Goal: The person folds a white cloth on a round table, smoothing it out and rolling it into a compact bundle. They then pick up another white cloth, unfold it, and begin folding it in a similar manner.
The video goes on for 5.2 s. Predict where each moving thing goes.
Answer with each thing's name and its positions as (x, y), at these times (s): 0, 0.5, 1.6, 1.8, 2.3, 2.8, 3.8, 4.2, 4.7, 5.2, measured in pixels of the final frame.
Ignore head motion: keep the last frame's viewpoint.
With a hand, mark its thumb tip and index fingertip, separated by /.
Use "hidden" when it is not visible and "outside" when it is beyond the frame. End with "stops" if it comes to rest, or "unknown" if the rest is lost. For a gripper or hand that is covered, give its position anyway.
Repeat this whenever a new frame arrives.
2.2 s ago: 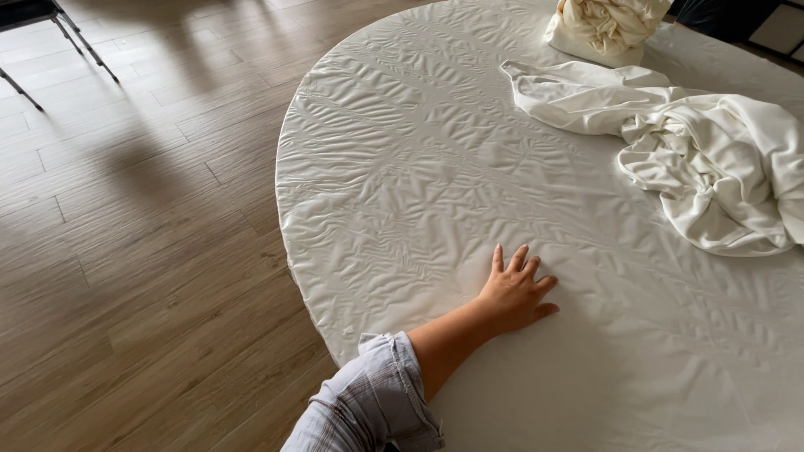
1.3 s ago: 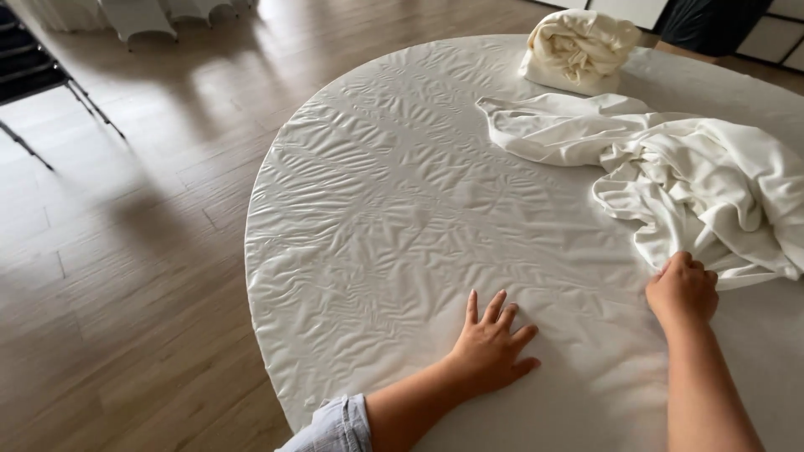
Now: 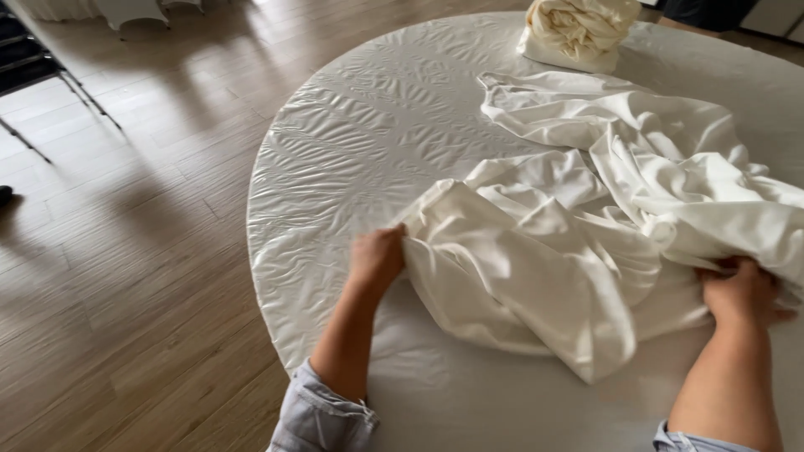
white cloth chair cover: (528, 264) (489, 229) (497, 322) (522, 328) (489, 340) (611, 319) (509, 339) (581, 328) (651, 361) (566, 326)
crumpled white cloth pile: (685, 182) (707, 195) (673, 171) (658, 159) (669, 176) stops
left hand: (400, 246)/(402, 241) (348, 223)/(358, 184) (413, 260)/(428, 237) (456, 290)/(488, 257) (399, 219)/(405, 207) (502, 309)/(491, 285) (476, 288)/(476, 278) (339, 222)/(346, 224) (490, 312)/(501, 289) (220, 279)/(215, 255)
right hand: (701, 265)/(729, 265) (504, 268)/(512, 244) (740, 223)/(772, 233) (660, 200)/(705, 175) (476, 273)/(482, 247) (668, 286)/(703, 290) (512, 319)/(521, 314) outside (485, 325)/(497, 285) (581, 320)/(595, 255)

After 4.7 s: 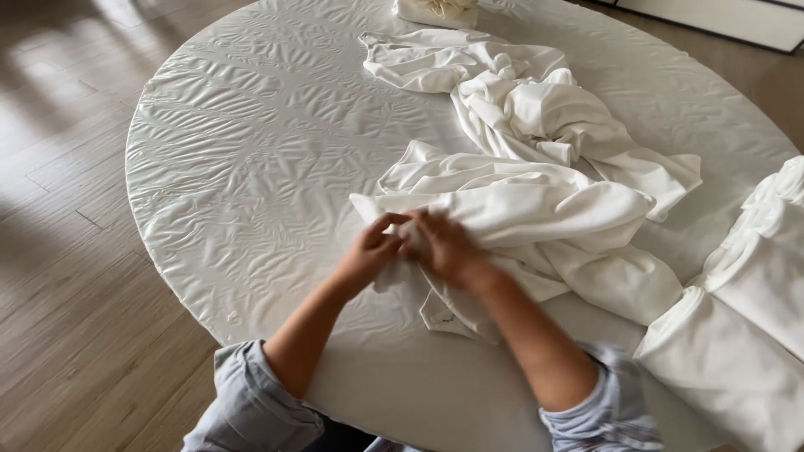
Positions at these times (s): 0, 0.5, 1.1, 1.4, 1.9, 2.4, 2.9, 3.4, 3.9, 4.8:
white cloth chair cover: (515, 232) (455, 221) (484, 235) (462, 296) (462, 277) (478, 79) (458, 216) (464, 215) (446, 232) (466, 201)
left hand: (404, 240)/(409, 220) (125, 255)/(113, 232) (178, 321)/(184, 305) (220, 279)/(206, 261) (284, 247)/(279, 233) unknown
right hand: (399, 249)/(405, 215) (476, 232)/(476, 174) (695, 198)/(689, 158) (602, 296)/(586, 241) (566, 223)/(572, 213) (728, 100)/(732, 74) (521, 252)/(525, 234) (504, 249)/(505, 236) (528, 327)/(536, 334) (439, 170)/(462, 157)

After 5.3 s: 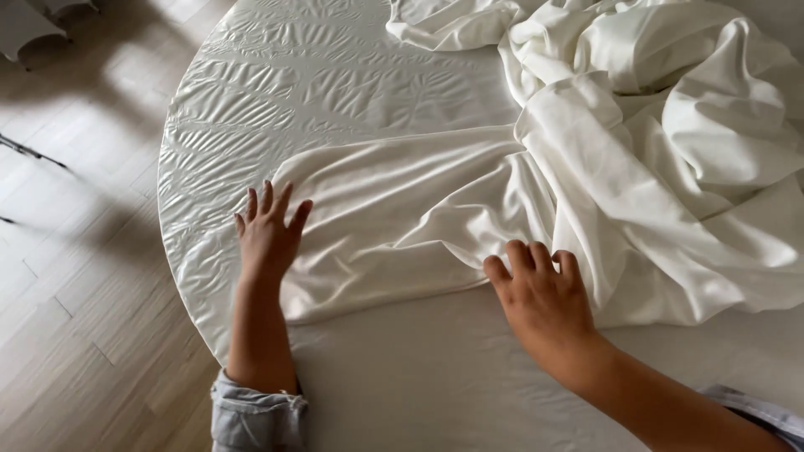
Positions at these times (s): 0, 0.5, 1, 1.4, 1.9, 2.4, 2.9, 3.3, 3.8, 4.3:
white cloth chair cover: (534, 207) (523, 224) (526, 220) (513, 214) (514, 225) (510, 227) (510, 263) (518, 264) (502, 252) (502, 255)
left hand: (311, 202)/(294, 182) (296, 213)/(281, 191) (309, 317)/(274, 268) (458, 333)/(445, 295) (490, 377)/(464, 334) (492, 378)/(471, 332) (525, 442)/(499, 387) outside/(475, 389) (371, 377)/(342, 332) (375, 381)/(342, 334)
right hand: (523, 274)/(505, 265) (513, 332)/(516, 331) (576, 194)/(589, 165) (484, 276)/(495, 269) (491, 260)/(492, 237) (541, 326)/(542, 302) (547, 295)/(546, 279) (596, 228)/(605, 236) (470, 166)/(480, 149) (448, 188)/(462, 163)

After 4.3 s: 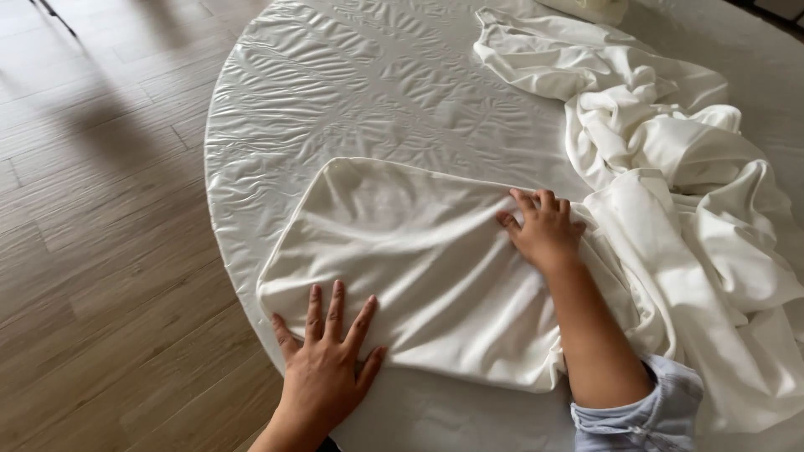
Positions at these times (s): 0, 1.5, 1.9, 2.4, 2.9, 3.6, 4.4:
white cloth chair cover: (534, 282) (515, 254) (517, 257) (518, 267) (532, 275) (436, 291) (452, 286)
left hand: (384, 352)/(372, 299) (358, 190)/(355, 164) (370, 177)/(372, 151) (326, 252)/(322, 206) (351, 271)/(350, 228) (464, 199)/(454, 190) (514, 236)/(508, 204)
right hand: (500, 209)/(513, 193) (490, 223)/(521, 182) (432, 357)/(430, 302) (465, 368)/(482, 312) (561, 349)/(587, 326) (526, 307)/(536, 299) (621, 338)/(634, 314)

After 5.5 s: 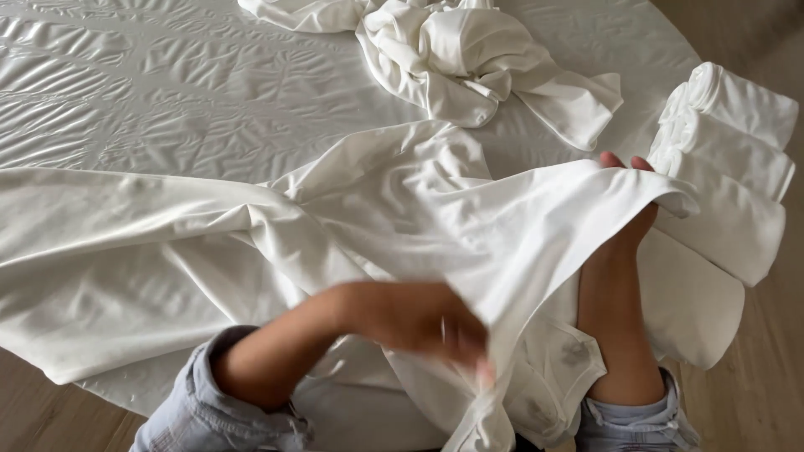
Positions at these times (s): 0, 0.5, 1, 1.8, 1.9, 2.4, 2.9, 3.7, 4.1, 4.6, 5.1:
white cloth chair cover: (352, 251) (337, 255) (331, 262) (309, 243) (305, 243) (294, 237) (300, 219) (320, 215) (263, 187) (205, 220) (289, 225)
left hand: (471, 357)/(477, 364) (434, 278)/(439, 258) (317, 175)/(291, 188) (204, 146)/(212, 145) (171, 159)/(180, 154) (411, 253)/(414, 220) (278, 194)/(269, 163) (441, 255)/(434, 239) (267, 139)/(274, 154) (274, 130)/(272, 122) (469, 287)/(473, 249)
right hand: (507, 218)/(488, 193) (417, 310)/(386, 303) (470, 226)/(477, 224) (510, 183)/(514, 190) (512, 183)/(515, 190) (510, 186)/(514, 190) (534, 183)/(531, 178) (552, 182)/(554, 171) (549, 179)/(551, 167) (516, 187)/(517, 175) (522, 180)/(504, 179)

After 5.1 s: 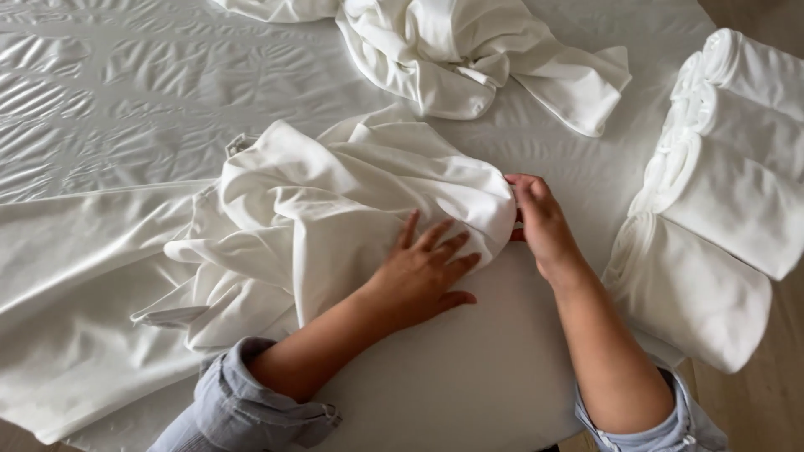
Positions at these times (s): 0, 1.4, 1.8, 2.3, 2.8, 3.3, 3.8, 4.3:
white cloth chair cover: (276, 245) (308, 275) (291, 270) (309, 280) (294, 283) (311, 291) (319, 284) (316, 280)
left hand: (475, 302)/(477, 259) (265, 199)/(259, 185) (227, 164)/(219, 167) (315, 191)/(316, 170) (298, 168)/(297, 166) (237, 162)/(242, 149) (247, 159)/(249, 148) (237, 142)/(236, 134)
right hand: (528, 181)/(507, 178) (441, 257)/(421, 223) (541, 306)/(535, 322) (397, 246)/(404, 207) (412, 349)/(401, 343) (448, 209)/(442, 204) (439, 167)/(447, 158) (467, 161)/(476, 158)

